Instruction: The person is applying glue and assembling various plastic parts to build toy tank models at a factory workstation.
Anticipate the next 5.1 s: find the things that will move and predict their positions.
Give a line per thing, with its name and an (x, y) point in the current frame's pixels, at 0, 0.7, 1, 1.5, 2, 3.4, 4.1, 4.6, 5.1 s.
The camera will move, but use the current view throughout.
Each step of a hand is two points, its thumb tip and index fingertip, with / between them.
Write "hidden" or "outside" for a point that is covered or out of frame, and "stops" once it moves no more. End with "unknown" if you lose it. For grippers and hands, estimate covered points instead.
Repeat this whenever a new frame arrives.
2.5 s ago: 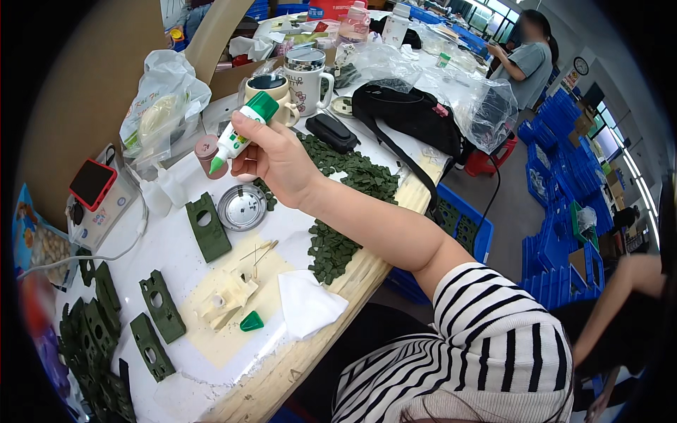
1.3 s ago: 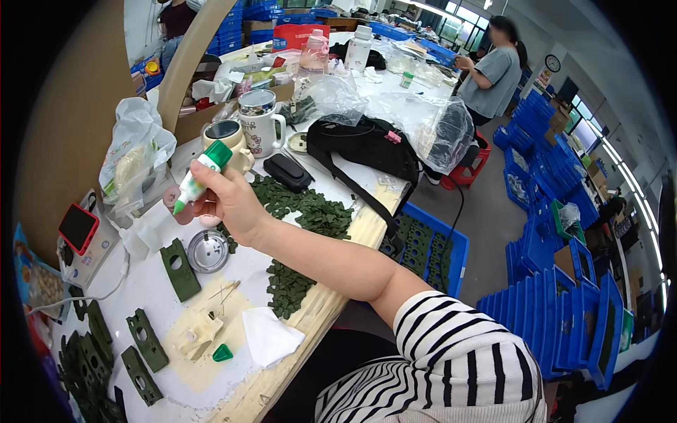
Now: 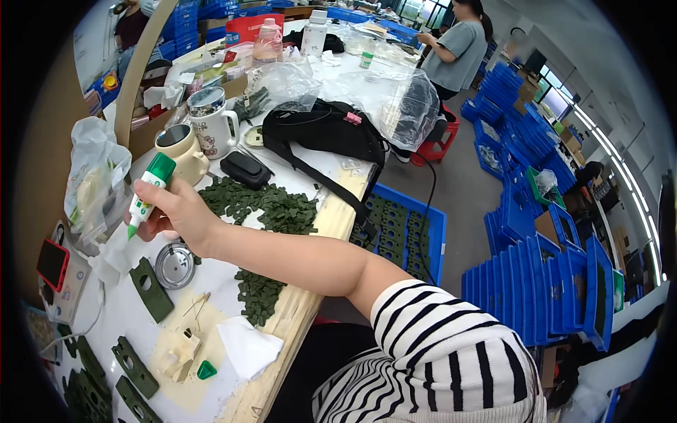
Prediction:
white and green glue bottle: (149, 191) (175, 156) (185, 146) (177, 155) (188, 137) (139, 298) (133, 322) (143, 322) (140, 325)
green plastic tank hull: (67, 338) (67, 338) (67, 338) (60, 338) (54, 338) (158, 360) (178, 364) stops
right hand: (140, 183)/(141, 202) (169, 146)/(163, 158) (185, 132)/(178, 145) (178, 139)/(167, 151) (189, 132)/(184, 130) (142, 321)/(134, 285) (134, 341)/(132, 313) (154, 349)/(132, 323) (151, 349)/(131, 325)

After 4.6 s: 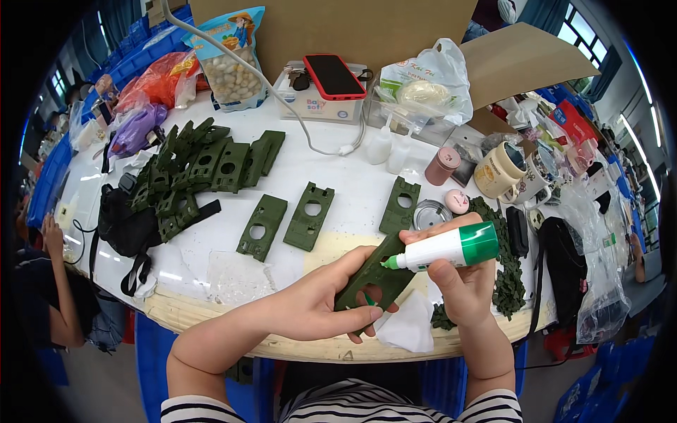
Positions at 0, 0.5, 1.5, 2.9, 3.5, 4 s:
white and green glue bottle: (445, 249) (443, 247) (447, 246) (434, 267) stops
green plastic tank hull: (378, 278) (377, 278) (377, 278) (369, 233) stops
right hand: (423, 268)/(430, 233) (424, 267)/(429, 233) (429, 262)/(435, 233) (417, 289)/(422, 250) stops

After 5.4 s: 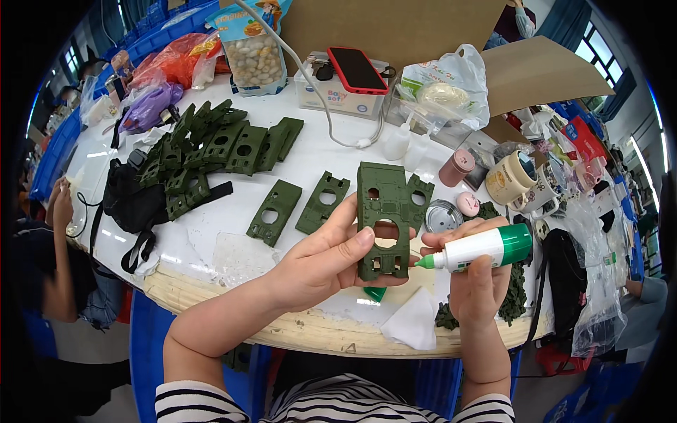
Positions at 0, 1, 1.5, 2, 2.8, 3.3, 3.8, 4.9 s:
white and green glue bottle: (479, 250) (467, 250) (468, 250) (468, 253) (469, 252) (494, 220) (500, 209) (501, 206)
green plastic tank hull: (383, 219) (385, 220) (386, 221) (385, 219) (384, 219) (332, 156) (225, 207) (259, 222)
right hand: (478, 260)/(465, 234) (451, 262)/(455, 235) (451, 261)/(455, 236) (455, 268)/(454, 238) (459, 265)/(455, 232) (512, 217)/(491, 200) (511, 205)/(491, 200) (513, 201)/(492, 196)

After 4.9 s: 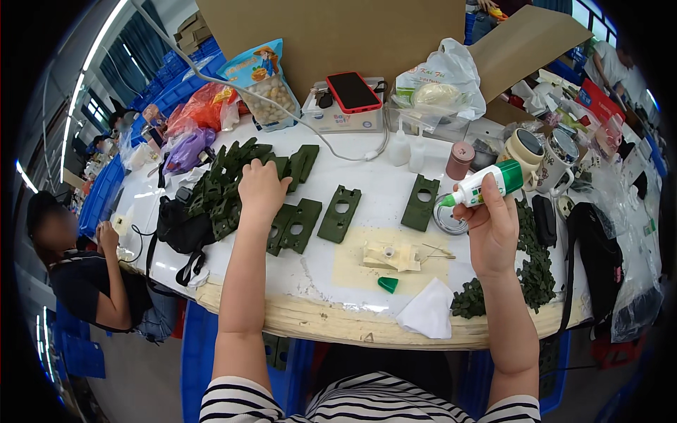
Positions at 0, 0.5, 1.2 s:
white and green glue bottle: (483, 185) (529, 180) (454, 221)
green plastic tank hull: (277, 169) (293, 167) (387, 250)
left hand: (285, 182)/(272, 181) (294, 196)/(281, 190) (388, 291)/(400, 230)
right hand: (492, 177)/(474, 178) (534, 176)/(520, 170) (439, 234)/(439, 209)

